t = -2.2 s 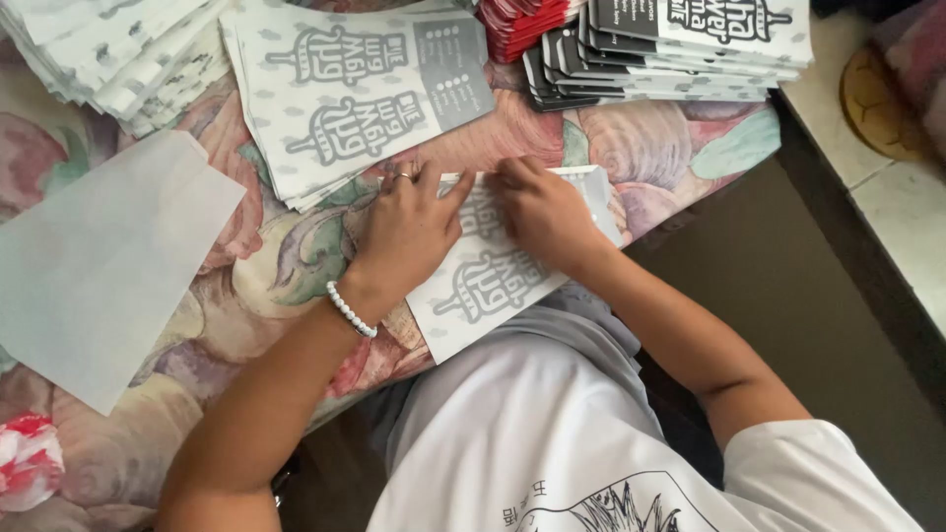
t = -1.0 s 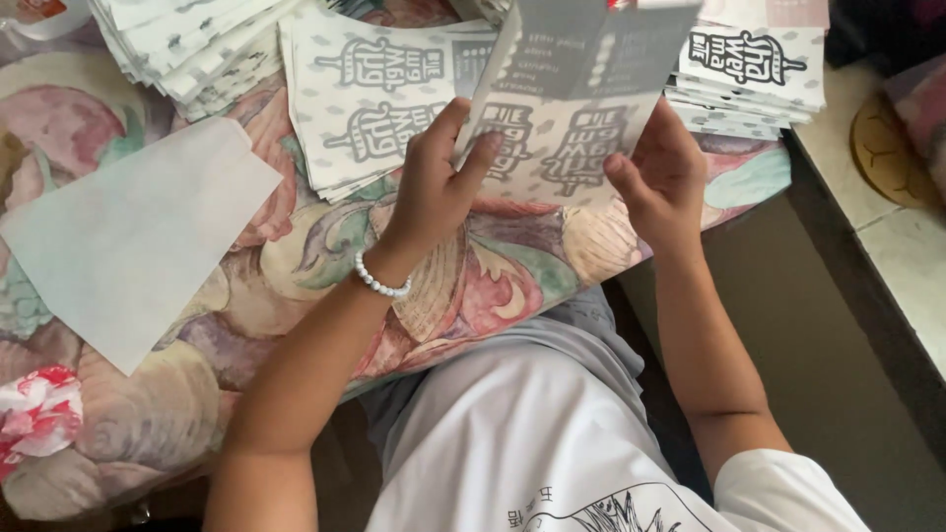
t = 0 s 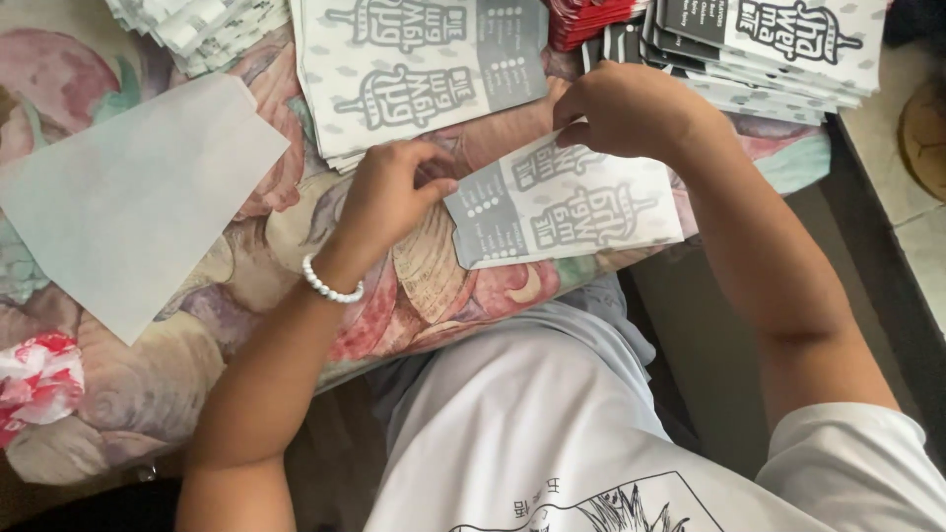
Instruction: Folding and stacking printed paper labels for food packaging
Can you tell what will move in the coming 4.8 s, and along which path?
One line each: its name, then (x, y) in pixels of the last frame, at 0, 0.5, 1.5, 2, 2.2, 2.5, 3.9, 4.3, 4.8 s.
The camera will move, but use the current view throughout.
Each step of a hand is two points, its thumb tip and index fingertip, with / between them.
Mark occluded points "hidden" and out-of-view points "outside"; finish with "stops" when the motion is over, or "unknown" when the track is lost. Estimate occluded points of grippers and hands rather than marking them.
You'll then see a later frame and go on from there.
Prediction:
printed shawarma paper wrapper: (569, 199) (574, 188) (578, 214) stops
left hand: (457, 189)/(456, 166) (456, 195)/(460, 186) (476, 263)/(485, 254) (478, 261)/(487, 255) (481, 262)/(489, 254) (480, 262)/(486, 252) (480, 259)/(491, 265) (487, 263)/(497, 262) (494, 268)/(500, 259)
right hand: (566, 137)/(566, 139) (535, 286)/(527, 275) (523, 265)/(518, 260) (537, 265)/(530, 260) (543, 264)/(538, 259) (558, 266)/(555, 259) (588, 255)/(586, 254) (583, 248)/(572, 242) (546, 212)/(541, 210)

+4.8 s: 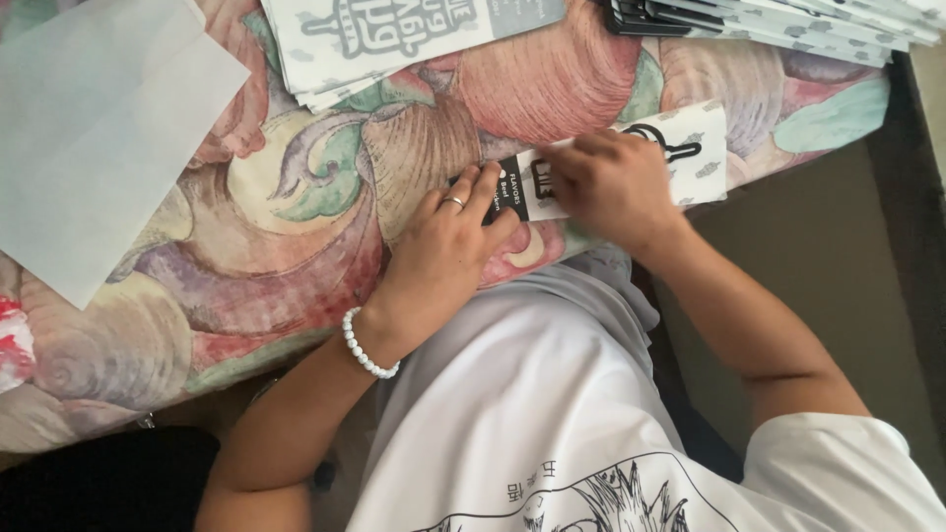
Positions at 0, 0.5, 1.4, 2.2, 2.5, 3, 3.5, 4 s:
left hand: (493, 229)/(501, 219) (501, 235)/(541, 206) (505, 215)/(544, 213) (518, 223)/(540, 209) (525, 236)/(544, 211) (549, 236)/(580, 206) (549, 240)/(580, 205) (557, 236)/(577, 212)
right hand: (555, 164)/(550, 162) (634, 192)/(611, 178) (645, 213)/(638, 208) (657, 213)/(646, 200) (571, 175)/(554, 154) (715, 101)/(691, 101) (664, 216)/(640, 212) (632, 163)/(596, 131)

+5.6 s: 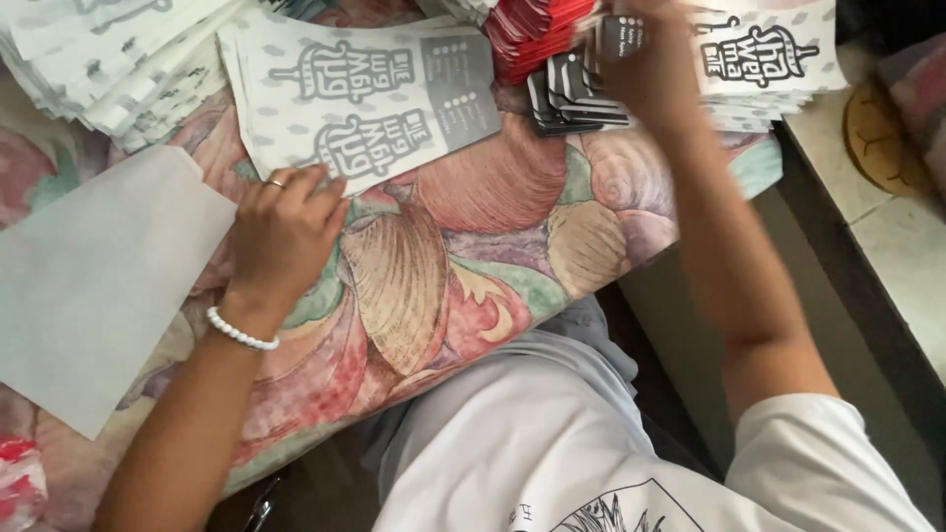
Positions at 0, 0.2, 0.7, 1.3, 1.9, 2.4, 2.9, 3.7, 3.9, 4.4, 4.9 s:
printed shawarma paper wrapper: (362, 103) (362, 103) (360, 108) (364, 97) (360, 109) (351, 110) (467, 213) (501, 170) (496, 180) (497, 182) (501, 186)
left hand: (348, 205)/(342, 187) (343, 204)/(344, 192) (334, 206)/(289, 174) (333, 193)/(324, 189) (319, 190)/(308, 171) (331, 197)/(321, 173) (413, 210)/(402, 206) (404, 203)/(396, 179) (404, 205)/(384, 190) (398, 209)/(389, 188) (406, 209)/(404, 200)
right hand: (520, 78)/(543, 43) (379, 194)/(347, 142) (373, 137)/(370, 116) (354, 195)/(354, 178) (352, 187)/(355, 169) (387, 110)/(398, 28) (464, 336)/(449, 280) (607, 188)/(679, 114) (605, 191)/(676, 116) (598, 199)/(666, 118) (590, 198)/(653, 124)

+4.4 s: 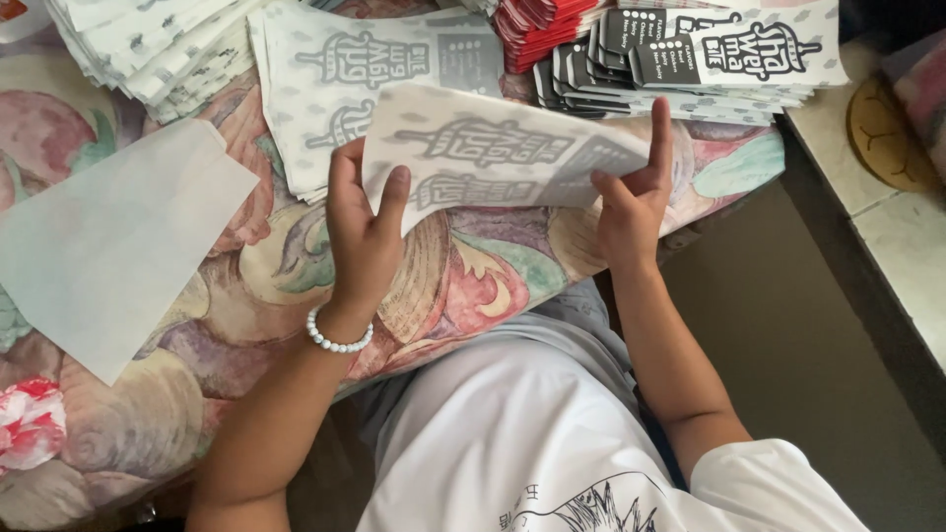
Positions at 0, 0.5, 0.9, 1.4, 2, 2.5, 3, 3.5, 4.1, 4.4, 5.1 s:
printed shawarma paper wrapper: (495, 155) (500, 161) (502, 157) (498, 151) (501, 205) (506, 261) (506, 260) (508, 260) (504, 260) (506, 262) (514, 261)
left hand: (398, 169)/(392, 152) (406, 172)/(406, 166) (418, 173)/(418, 174) (419, 177)/(421, 153) (439, 234)/(449, 222) (434, 198)/(429, 192) (426, 198)/(427, 194) (415, 192)/(418, 199) (421, 199)/(423, 208) (408, 201)/(412, 209) (441, 228)/(457, 195)
right hand: (594, 178)/(661, 102) (587, 178)/(649, 108) (585, 181)/(645, 116) (592, 128)/(622, 88) (556, 125)/(546, 134) (486, 188)/(481, 184) (486, 188)/(483, 187) (522, 187)/(500, 184) (522, 195)/(479, 199) (521, 197)/(470, 201) (539, 183)/(512, 197)

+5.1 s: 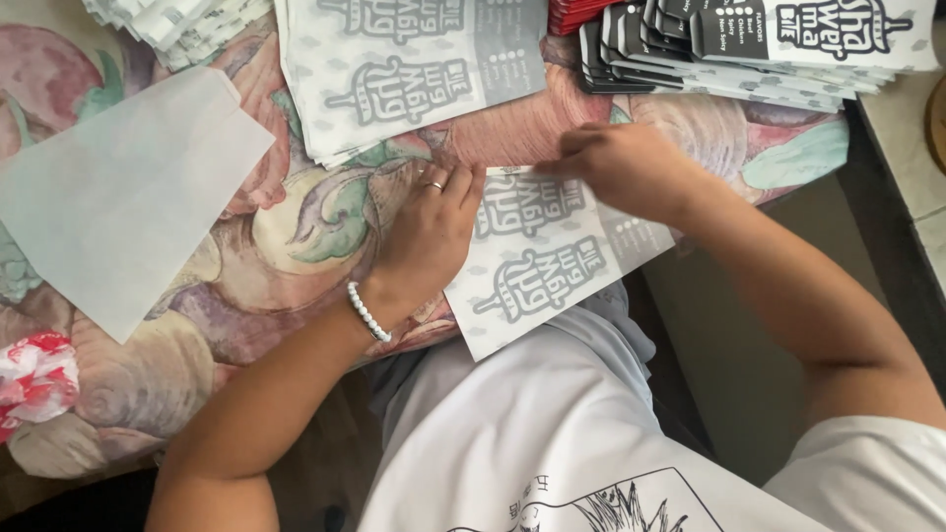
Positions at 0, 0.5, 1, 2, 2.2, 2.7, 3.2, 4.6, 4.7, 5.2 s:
left hand: (465, 203)/(485, 168) (468, 206)/(490, 165) (472, 207)/(507, 174) (508, 199)/(544, 172) (510, 199)/(544, 174) (510, 207)/(547, 170) (480, 213)/(492, 172) (493, 211)/(509, 171) stops
right hand: (574, 161)/(543, 173) (620, 172)/(590, 168) (616, 176)/(558, 176) (627, 178)/(598, 174) (630, 179)/(601, 177) (618, 194)/(609, 184) (611, 195)/(611, 189) (625, 191)/(624, 187) (594, 194)/(594, 196) (607, 186)/(603, 178)

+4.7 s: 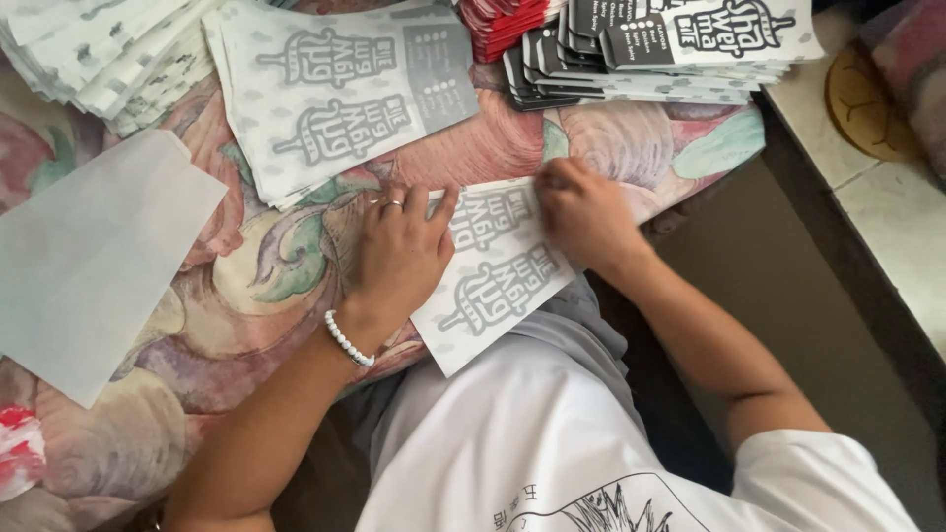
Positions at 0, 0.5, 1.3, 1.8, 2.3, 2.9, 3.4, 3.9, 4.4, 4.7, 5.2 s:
printed shawarma paper wrapper: (491, 259) (488, 257) (526, 191) (469, 130) (494, 184) (478, 183) (479, 179) (483, 177) (477, 181) (469, 181) (506, 196)
left hand: (447, 230)/(456, 189) (445, 230)/(450, 191) (490, 173)/(486, 152) (389, 169)/(390, 177) (319, 202)/(326, 142) (370, 191)/(372, 189) (370, 189)/(374, 186) (356, 189)/(365, 179) (357, 197)/(367, 183) (356, 198)/(365, 187) (405, 270)/(411, 262)
right hand: (541, 202)/(542, 204) (552, 193)/(547, 187) (631, 155)/(695, 75) (541, 170)/(547, 112) (526, 116)/(530, 107) (444, 164)/(436, 127) (570, 133)/(594, 88) (567, 143)/(581, 91) (565, 138)/(573, 105) (453, 268)/(448, 254) (449, 284)/(443, 266)

